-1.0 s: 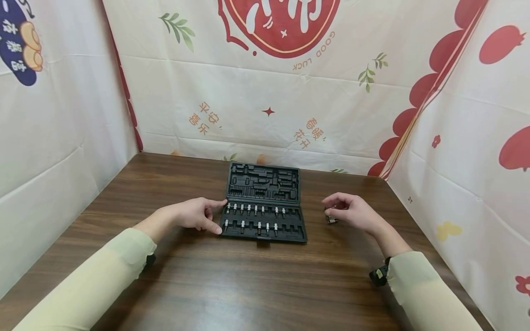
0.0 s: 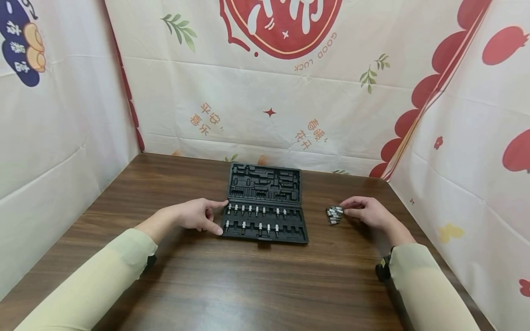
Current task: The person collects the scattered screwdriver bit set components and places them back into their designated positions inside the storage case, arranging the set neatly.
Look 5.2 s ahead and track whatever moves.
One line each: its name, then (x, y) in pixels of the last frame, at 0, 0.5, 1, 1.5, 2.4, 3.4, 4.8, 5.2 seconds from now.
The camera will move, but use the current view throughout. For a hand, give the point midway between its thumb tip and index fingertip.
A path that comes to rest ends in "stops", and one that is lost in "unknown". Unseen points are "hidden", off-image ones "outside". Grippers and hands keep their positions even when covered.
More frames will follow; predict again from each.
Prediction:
silver screwdriver bit socket: (339, 210) (340, 211) (348, 213) (349, 214) (355, 207) (334, 196) (288, 200) (279, 204)
right hand: (351, 210) (351, 212) (359, 215) (362, 216) (364, 204) (342, 194) (296, 199) (287, 204)

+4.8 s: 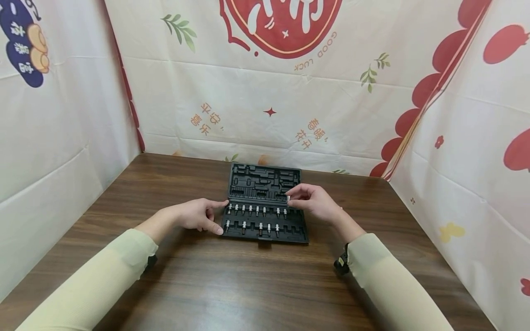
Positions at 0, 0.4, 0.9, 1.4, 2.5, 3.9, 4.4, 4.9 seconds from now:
silver screwdriver bit socket: (288, 200) (280, 204) (274, 210) stops
right hand: (297, 199) (287, 203) (281, 209) stops

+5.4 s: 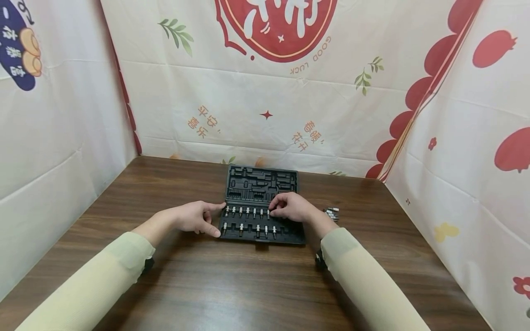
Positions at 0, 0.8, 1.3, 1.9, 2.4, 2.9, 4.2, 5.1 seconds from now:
silver screwdriver bit socket: hidden hidden hidden hidden (330, 222) (331, 222) (332, 223) (322, 213)
right hand: (279, 212) (295, 211) (308, 212) (326, 212) (341, 213) (344, 224) (342, 224) (330, 212)

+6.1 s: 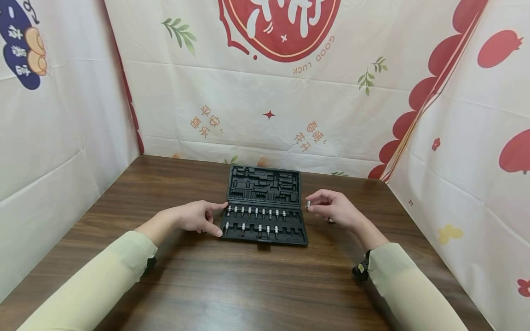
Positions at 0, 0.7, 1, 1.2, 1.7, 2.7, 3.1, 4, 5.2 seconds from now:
silver screwdriver bit socket: (308, 205) (297, 208) (295, 211) (294, 212) stops
right hand: (316, 204) (305, 208) (303, 212) stops

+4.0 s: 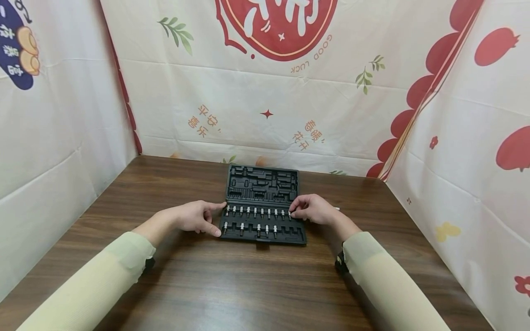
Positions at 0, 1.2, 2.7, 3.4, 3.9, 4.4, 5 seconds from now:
right hand: (300, 213) (302, 212) (344, 214) (353, 210) (349, 207) stops

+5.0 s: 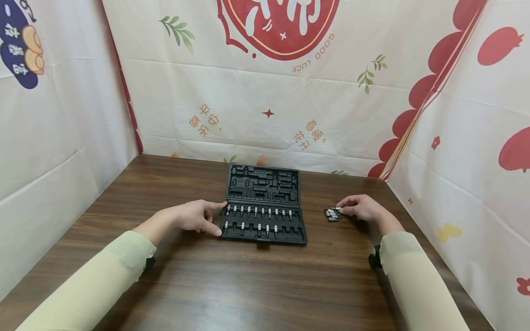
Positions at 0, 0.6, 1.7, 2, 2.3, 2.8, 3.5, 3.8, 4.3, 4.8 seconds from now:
silver screwdriver bit socket: (339, 209) (346, 205) (323, 199) (322, 200) (317, 200) (312, 199) (302, 207) (300, 210) stops
right hand: (346, 210) (354, 206) (333, 198) (329, 197) (326, 197) (319, 199) (311, 206) (308, 211) stops

